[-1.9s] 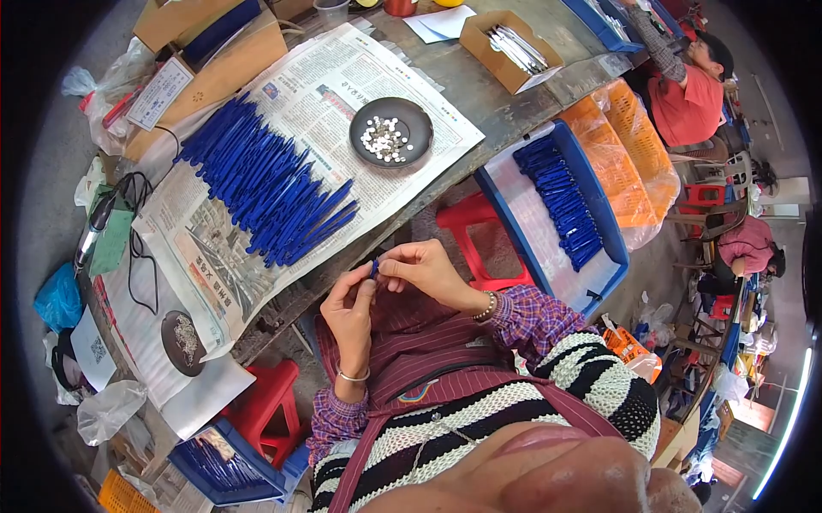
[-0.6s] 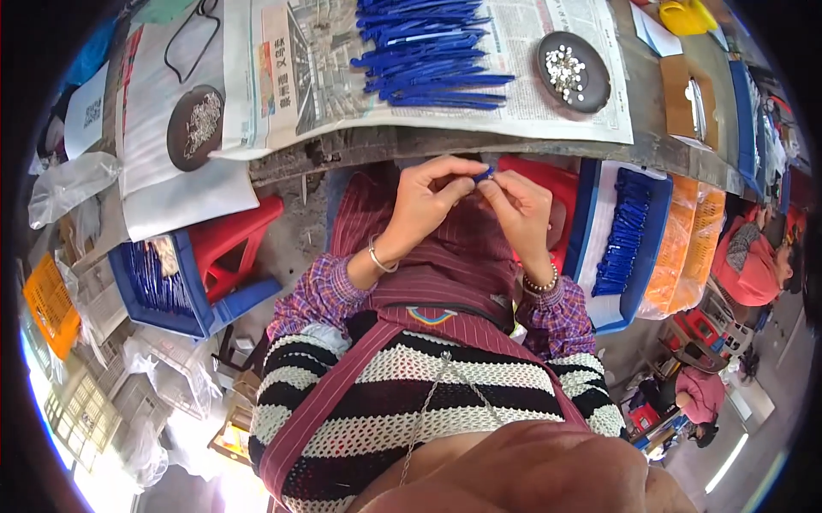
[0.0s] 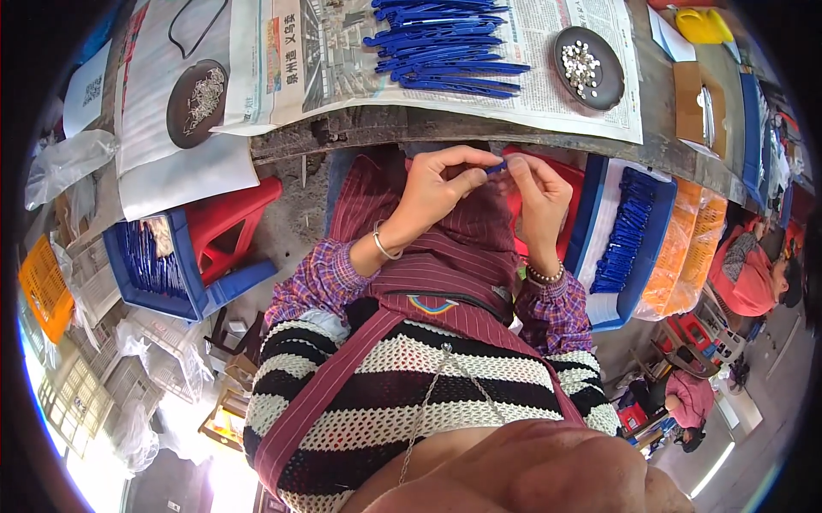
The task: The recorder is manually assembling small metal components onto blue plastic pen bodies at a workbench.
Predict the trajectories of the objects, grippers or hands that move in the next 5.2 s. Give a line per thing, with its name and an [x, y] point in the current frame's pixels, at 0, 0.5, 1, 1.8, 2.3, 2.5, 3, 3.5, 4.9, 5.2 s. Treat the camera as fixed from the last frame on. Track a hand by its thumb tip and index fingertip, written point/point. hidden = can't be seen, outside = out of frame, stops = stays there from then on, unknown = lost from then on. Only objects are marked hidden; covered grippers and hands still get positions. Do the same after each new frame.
blue plastic pen body: [495, 168] [494, 170] [492, 173] [499, 179] [497, 175] [501, 181] [500, 184] [480, 172] [571, 212] [537, 190]
left hand: [484, 173]/[494, 161] [485, 176]/[494, 165] [483, 183]/[494, 169] [489, 185]/[498, 171] [491, 184]/[498, 170] [495, 189]/[503, 177] [489, 194]/[499, 182] [472, 188]/[476, 163] [522, 219]/[539, 187] [515, 201]/[529, 178]
right hand: [511, 162]/[506, 158] [512, 161]/[519, 147] [570, 167]/[568, 149] [515, 171]/[521, 151] [509, 180]/[510, 174] [505, 186]/[505, 187] [504, 188]/[502, 193] [492, 175]/[483, 168] [592, 217]/[590, 205] [544, 196]/[543, 183]

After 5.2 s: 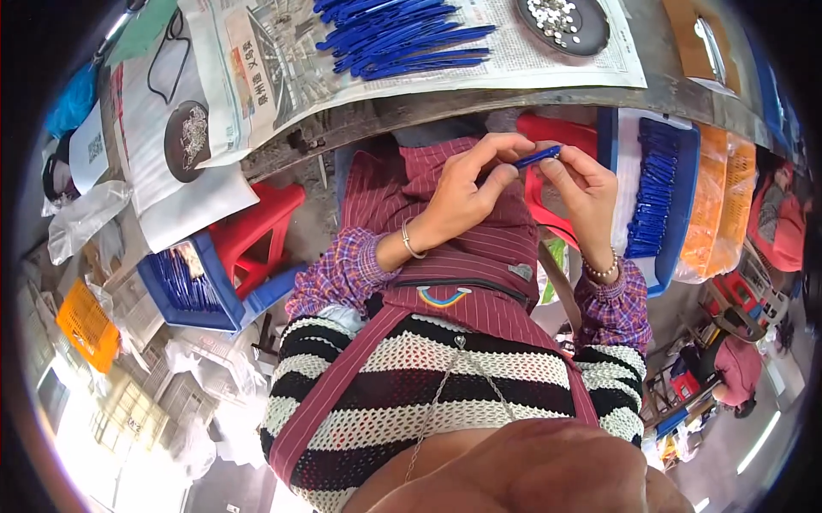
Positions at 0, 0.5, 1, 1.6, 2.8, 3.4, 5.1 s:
blue plastic pen body: [536, 158] [544, 170] [543, 167] [538, 164] [629, 260] hidden hidden
left hand: [514, 173]/[524, 146] [511, 188]/[529, 177] [514, 187]/[528, 176] [512, 182]/[526, 167] [488, 184]/[497, 177] [497, 195]/[508, 191] outside
right hand: [544, 163]/[542, 149] [548, 178]/[554, 185] [548, 176]/[550, 175] [546, 171]/[543, 181] [643, 261]/[642, 258] [658, 256]/[657, 253] [471, 48]/[468, 38]

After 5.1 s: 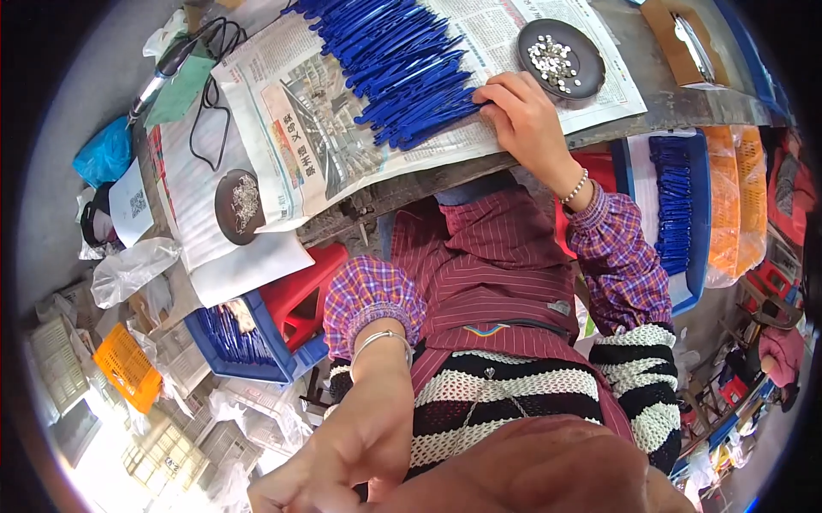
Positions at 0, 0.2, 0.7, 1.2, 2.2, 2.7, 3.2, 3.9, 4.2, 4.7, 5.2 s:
blue plastic pen body: [443, 124] [497, 119] [535, 123] [584, 156] [530, 209] [523, 217] [520, 217] [515, 223] [514, 227] [504, 219] [520, 211]
left hand: outside outside outside [374, 137]/[374, 114] [331, 137]/[354, 138] [313, 146]/[338, 181] [318, 170]/[353, 191] [257, 179]/[248, 170] [245, 197]/[237, 190] [244, 198]/[239, 195] [242, 206]/[235, 200]
right hand: [489, 108]/[485, 99] [530, 115]/[530, 105] [548, 127]/[546, 114] [592, 148]/[577, 139] [524, 204]/[512, 194] [518, 215]/[506, 205] [514, 217]/[504, 207] [507, 221]/[502, 213] [507, 225]/[499, 216] [506, 225]/[495, 216] [515, 197]/[504, 187]

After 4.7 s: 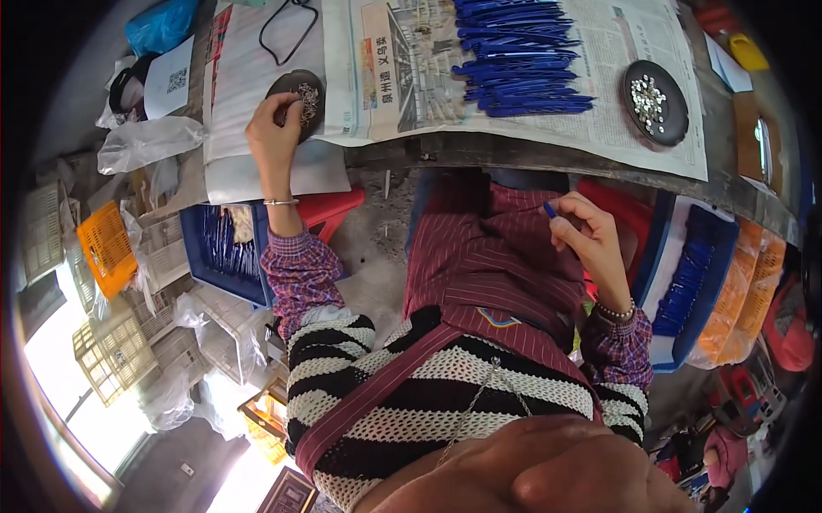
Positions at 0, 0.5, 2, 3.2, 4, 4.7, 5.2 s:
blue plastic pen body: [554, 219] [571, 218] [560, 216] [562, 212] [554, 194] [557, 200] [558, 203]
left hand: [298, 104]/[294, 99] [292, 111]/[287, 103] [537, 193]/[539, 181] [554, 202]/[556, 189] [548, 201]/[552, 187] [550, 205]/[555, 193] [550, 210]/[558, 197]
right hand: [553, 225]/[546, 213] [571, 203]/[563, 190] [559, 205]/[551, 193] [565, 206]/[558, 205] [670, 120]/[671, 100] [671, 153]/[666, 133] [677, 153]/[674, 140]

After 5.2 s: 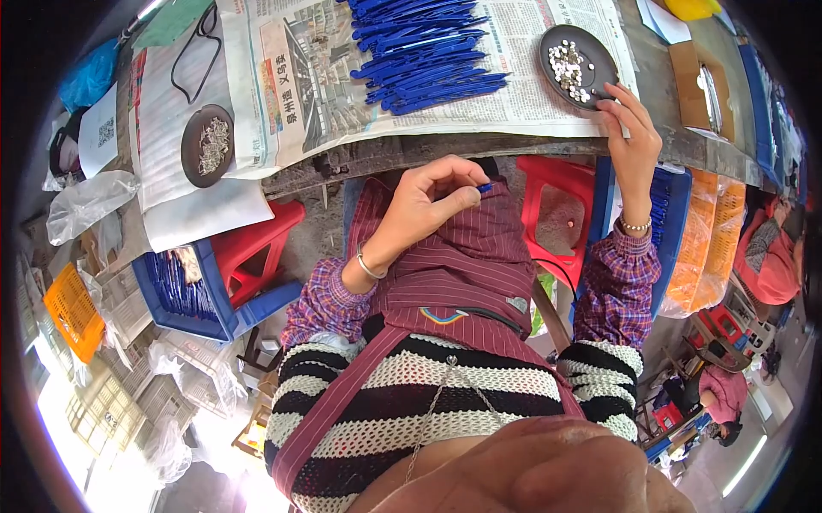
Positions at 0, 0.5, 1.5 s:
right hand: [609, 114]/[605, 101] [509, 195]/[505, 184] [503, 196]/[511, 180]

